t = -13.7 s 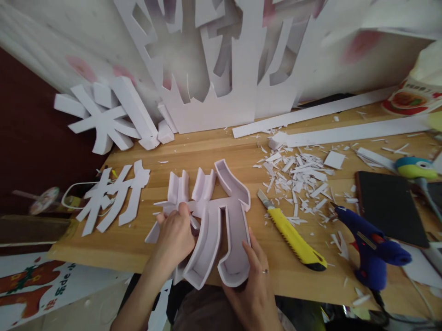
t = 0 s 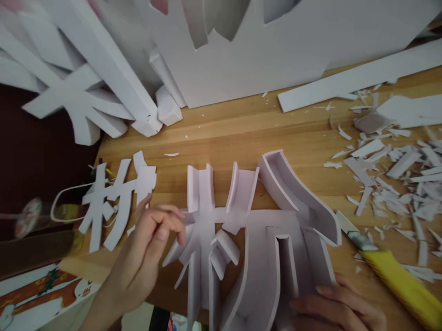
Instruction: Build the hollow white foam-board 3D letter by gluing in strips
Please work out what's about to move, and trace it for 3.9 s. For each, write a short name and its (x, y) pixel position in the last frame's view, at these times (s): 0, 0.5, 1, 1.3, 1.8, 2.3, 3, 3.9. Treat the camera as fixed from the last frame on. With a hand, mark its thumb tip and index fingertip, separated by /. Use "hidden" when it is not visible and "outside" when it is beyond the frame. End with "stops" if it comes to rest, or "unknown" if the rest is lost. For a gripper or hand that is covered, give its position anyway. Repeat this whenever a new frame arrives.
left hand: (165, 226)/(175, 239) (51, 289)/(87, 313) (197, 278)/(186, 247) (222, 267)/(225, 227) (221, 249)/(216, 215) (226, 264)/(218, 218) (146, 262)/(159, 243) (173, 272)/(169, 259)

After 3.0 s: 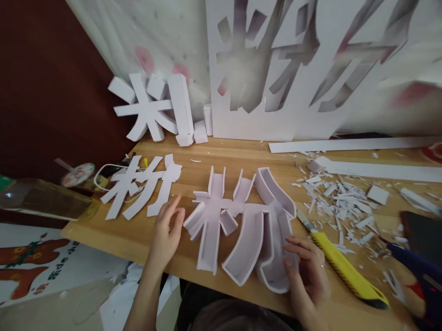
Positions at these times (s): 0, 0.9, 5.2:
small rectangular white foam-board piece: (378, 195) (378, 195) (262, 238)
left hand: (182, 210)/(185, 207) (194, 226)/(189, 220) (255, 240)/(260, 225)
right hand: (286, 257)/(283, 251) (294, 262)/(294, 245) (326, 276)/(304, 256)

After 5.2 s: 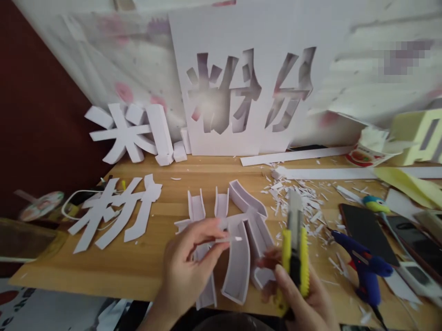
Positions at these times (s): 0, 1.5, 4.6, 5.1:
small rectangular white foam-board piece: (228, 239) (249, 264) (198, 226) (199, 233)
left hand: (221, 241)/(220, 226) (235, 278)/(230, 261) (198, 227)/(201, 222) (197, 236)/(200, 233)
right hand: (269, 258)/(263, 249) (260, 267)/(276, 266) unknown

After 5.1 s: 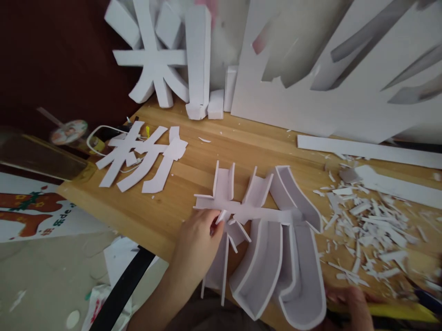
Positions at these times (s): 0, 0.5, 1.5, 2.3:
small rectangular white foam-board piece: (221, 217) (334, 263) outside outside
left hand: (218, 219)/(222, 218) (334, 272)/(307, 271) outside outside

